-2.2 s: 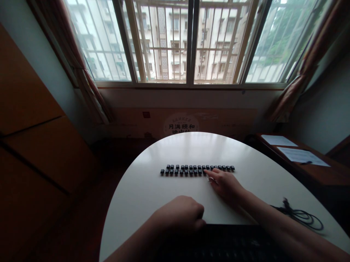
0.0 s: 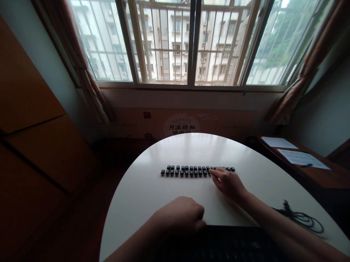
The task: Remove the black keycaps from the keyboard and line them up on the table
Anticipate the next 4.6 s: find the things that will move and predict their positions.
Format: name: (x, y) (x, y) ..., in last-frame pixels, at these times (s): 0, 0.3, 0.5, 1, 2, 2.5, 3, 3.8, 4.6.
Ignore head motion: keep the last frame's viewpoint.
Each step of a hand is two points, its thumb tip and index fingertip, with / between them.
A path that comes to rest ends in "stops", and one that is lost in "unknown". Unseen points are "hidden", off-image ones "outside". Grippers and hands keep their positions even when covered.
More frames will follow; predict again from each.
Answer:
wire keycap puller: (219, 180) (228, 173) (236, 166) (274, 244) (252, 242) (252, 244) (260, 242) (239, 249) (240, 240)
left hand: (205, 227)/(198, 226) (204, 229)/(199, 227) (204, 228)/(199, 226) (205, 224)/(199, 224) (206, 224)/(200, 224) (206, 223)/(200, 224) (206, 223)/(200, 224) (230, 245)/(228, 237) (223, 229)/(228, 228)
right hand: (213, 174)/(209, 171) (219, 166)/(213, 164) (236, 158)/(229, 167) (280, 235)/(276, 238) (249, 234)/(249, 245) (253, 240)/(251, 251) (266, 235)/(263, 246) outside outside

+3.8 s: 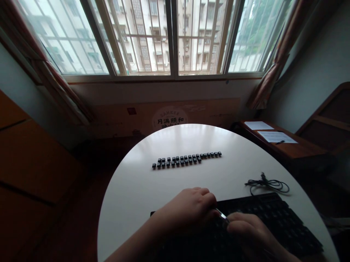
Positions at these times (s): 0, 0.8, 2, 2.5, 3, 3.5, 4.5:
black keycap: hidden (215, 202) (204, 192) (199, 170) (205, 164) (205, 164) (203, 161)
wire keycap puller: (225, 218) (226, 212) (214, 198) (209, 169) (213, 164) stops
left hand: (218, 217)/(216, 211) (211, 206)/(216, 204) (206, 194)/(211, 181) (196, 174)/(196, 164) (205, 192)/(206, 195) (203, 197)/(206, 198) (202, 200)/(205, 199)
right hand: (232, 231)/(229, 237) (236, 230)/(228, 229) (209, 191)/(205, 189) (202, 171)/(200, 170) (207, 164)/(205, 163) (208, 164)/(205, 165) (209, 163)/(202, 159)

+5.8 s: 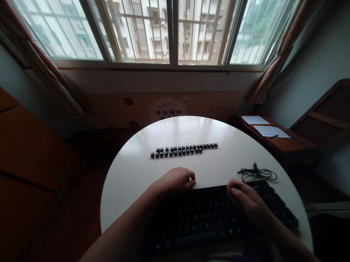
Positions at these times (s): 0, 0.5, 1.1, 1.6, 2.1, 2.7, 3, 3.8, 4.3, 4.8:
black keycap: hidden hidden hidden (217, 183) (211, 188) hidden hidden (213, 154) (209, 155) (206, 153)
wire keycap puller: (231, 192) (232, 191) (232, 194) (226, 192) (221, 198) (220, 200) hidden hidden hidden hidden
left hand: (194, 184)/(194, 186) (194, 183)/(193, 185) (195, 183)/(194, 184) (207, 195)/(207, 186) (213, 197)/(208, 196) (214, 209)/(210, 204) (212, 210)/(209, 208) (199, 191)/(193, 195) (194, 194)/(188, 194) (196, 191)/(188, 193)
right hand: (229, 188)/(229, 194) (228, 184)/(229, 191) (234, 186)/(233, 194) (232, 204)/(228, 205) (227, 207)/(229, 216) (232, 208)/(222, 198) (221, 211)/(214, 205) (215, 155)/(212, 156) (210, 157)/(208, 156) (209, 153)/(204, 150)

